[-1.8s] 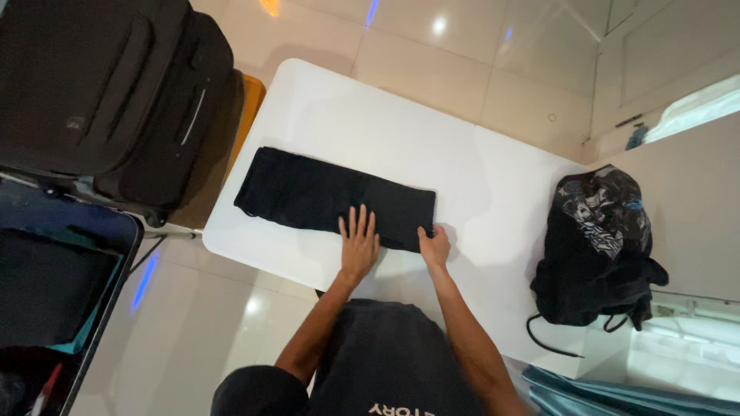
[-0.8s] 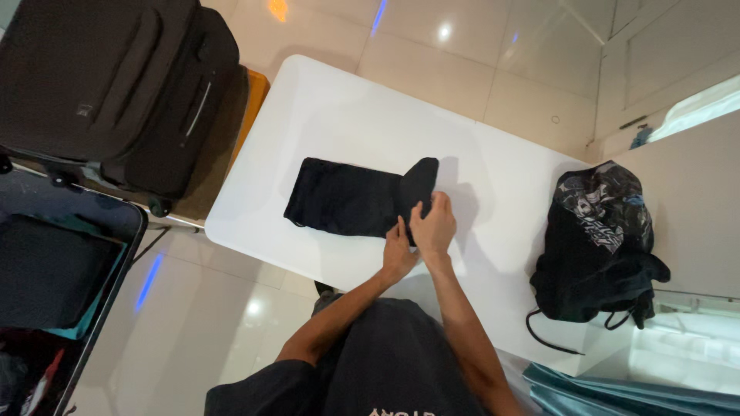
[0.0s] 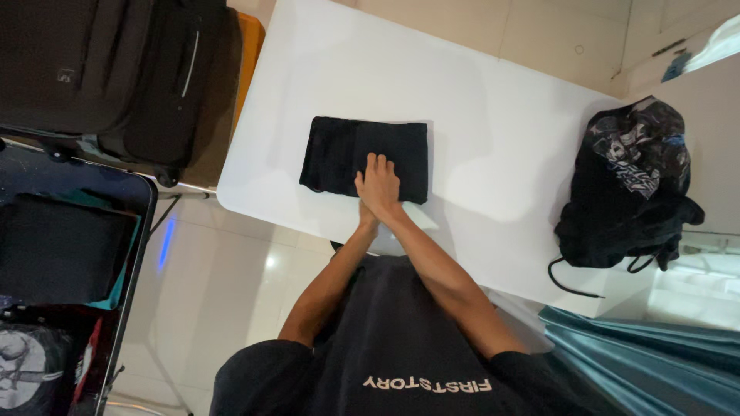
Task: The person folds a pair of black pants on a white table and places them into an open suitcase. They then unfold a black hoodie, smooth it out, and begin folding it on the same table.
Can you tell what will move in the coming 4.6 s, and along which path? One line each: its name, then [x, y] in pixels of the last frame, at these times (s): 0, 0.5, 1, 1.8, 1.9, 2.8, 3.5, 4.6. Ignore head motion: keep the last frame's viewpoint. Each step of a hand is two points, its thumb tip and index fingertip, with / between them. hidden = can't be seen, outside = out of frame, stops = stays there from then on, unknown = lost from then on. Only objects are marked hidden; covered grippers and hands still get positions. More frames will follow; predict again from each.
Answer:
black pants: [364, 158] [362, 159] [358, 162] [356, 165] [357, 168] [333, 160] [326, 158] [323, 158]
left hand: [387, 189]/[386, 185] [370, 171]/[354, 148] [356, 165]/[342, 158] [350, 163]/[338, 150] [350, 164]/[339, 156] [302, 152]/[286, 146] [293, 158]/[275, 152] [297, 166]/[270, 144]
right hand: [356, 173]/[369, 158] [385, 173]/[397, 147] [380, 172]/[385, 143] [387, 170]/[403, 144] [393, 167]/[415, 147] [366, 162]/[390, 141] [332, 164]/[328, 138] [367, 163]/[387, 146]

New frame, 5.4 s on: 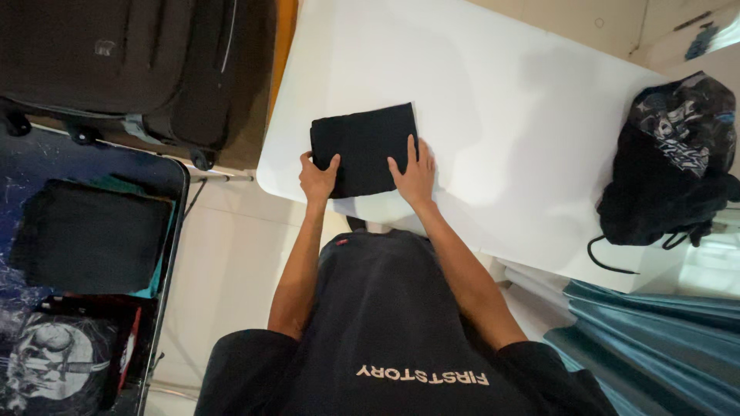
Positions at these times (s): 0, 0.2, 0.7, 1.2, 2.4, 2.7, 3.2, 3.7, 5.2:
black pants: [364, 149] [362, 151] [370, 171] [364, 186] [229, 246] [166, 260] [101, 250] [99, 256] [92, 247]
left hand: [338, 157]/[311, 153] [339, 163]/[312, 164] [347, 186]/[338, 184] [336, 206]/[325, 200] [165, 296]/[144, 294] [62, 294]/[38, 295] outside outside [20, 263]/outside
right hand: [390, 160]/[412, 135] [392, 162]/[415, 139] [406, 174]/[415, 174] [404, 185]/[401, 185] [251, 247]/[246, 219] [178, 272]/[179, 239] [109, 273]/[119, 248] [101, 276]/[135, 235] [43, 284]/[48, 242]

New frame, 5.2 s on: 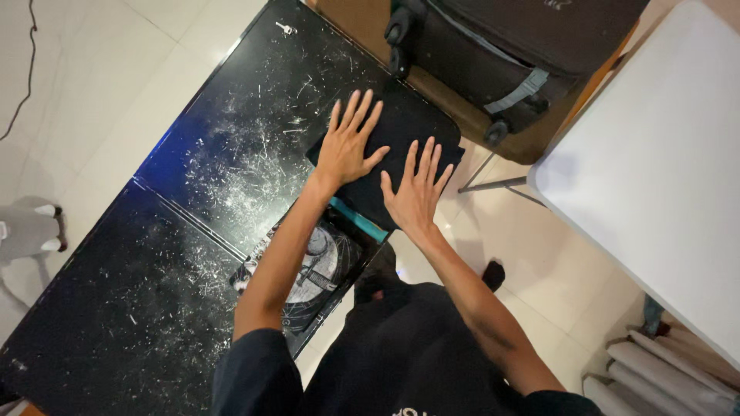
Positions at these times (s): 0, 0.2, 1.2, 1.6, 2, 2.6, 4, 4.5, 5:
left hand: [387, 149]/[377, 101] [386, 150]/[361, 106] [394, 139]/[383, 99] [439, 148]/[436, 112] [548, 180]/[556, 143] [693, 253]/[726, 221] outside outside outside
right hand: [383, 175]/[414, 142] [384, 174]/[411, 141] [390, 182]/[414, 147] [447, 179]/[471, 146] [568, 206]/[605, 179] [711, 279]/outside outside outside outside

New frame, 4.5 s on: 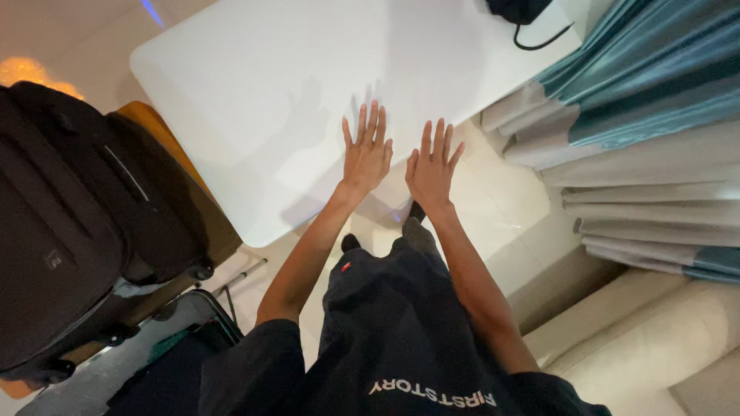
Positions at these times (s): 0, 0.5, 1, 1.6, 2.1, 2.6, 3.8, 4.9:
black printed hoodie: [518, 9] [518, 9] [518, 9] outside outside outside [425, 11] [399, 3]
left hand: [390, 142]/[380, 108] [424, 118]/[418, 84] [478, 74]/[475, 39] [513, 34]/[503, 2] outside [384, 18]/[389, 6] [265, 129]/[271, 128] [327, 28]/[307, 21]
right hand: [415, 154]/[430, 124] [445, 129]/[465, 101] [494, 78]/[517, 51] [511, 19]/[509, 12] [520, 34]/[513, 33] [511, 21]/[505, 30] [533, 12]/[530, 15] [342, 32]/[337, 28]

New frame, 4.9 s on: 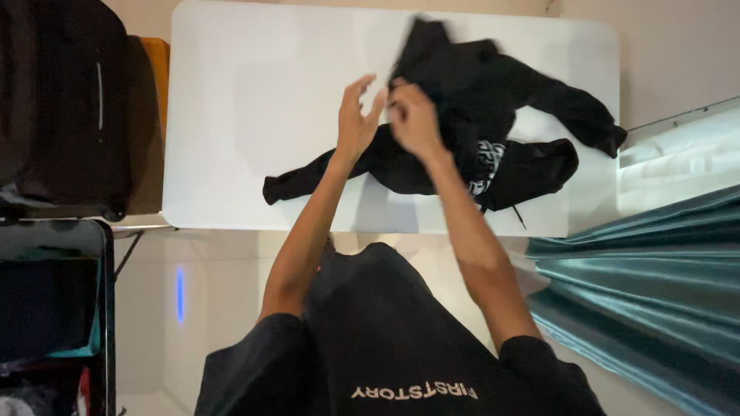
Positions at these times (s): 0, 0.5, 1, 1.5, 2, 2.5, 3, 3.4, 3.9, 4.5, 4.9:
black printed hoodie: [460, 116] [417, 137] [364, 120] [345, 126] [337, 123] [324, 131] [346, 135] [369, 119] [367, 137] stops
left hand: [385, 95]/[372, 77] [330, 118]/[325, 118] [234, 117]/[229, 116] [290, 132]/[265, 131] [292, 146]/[278, 164] [275, 211]/[269, 216] [286, 147]/[271, 149] [292, 124]/[282, 114] [200, 169]/[198, 171] [264, 110]/[253, 135] [262, 121]/[253, 127]
right hand: [397, 105]/[395, 99] [372, 145]/[374, 135] [416, 136]/[423, 135] [422, 133]/[433, 125] [440, 81]/[435, 104] outside [424, 38]/[421, 33] [415, 149]/[439, 118] [477, 137]/[494, 116] [450, 146]/[477, 131] [372, 174]/[381, 137]

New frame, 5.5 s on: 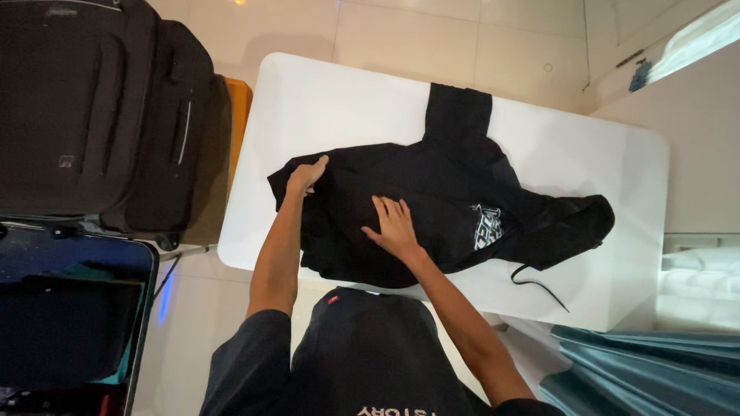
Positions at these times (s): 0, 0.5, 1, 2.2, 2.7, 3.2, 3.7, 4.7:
left hand: [330, 163]/[313, 178] [353, 188]/[338, 178] [336, 185]/[331, 184] [348, 180]/[330, 184] [340, 161]/[329, 167] [330, 114]/[310, 107] [332, 141]/[329, 153] [334, 157]/[330, 162]
right hand: [366, 227]/[376, 201] [360, 224]/[360, 222] [362, 236]/[365, 235] [452, 228]/[476, 213] [452, 227]/[471, 211] [458, 227]/[475, 212] [461, 227]/[473, 214] [499, 223]/[516, 216]

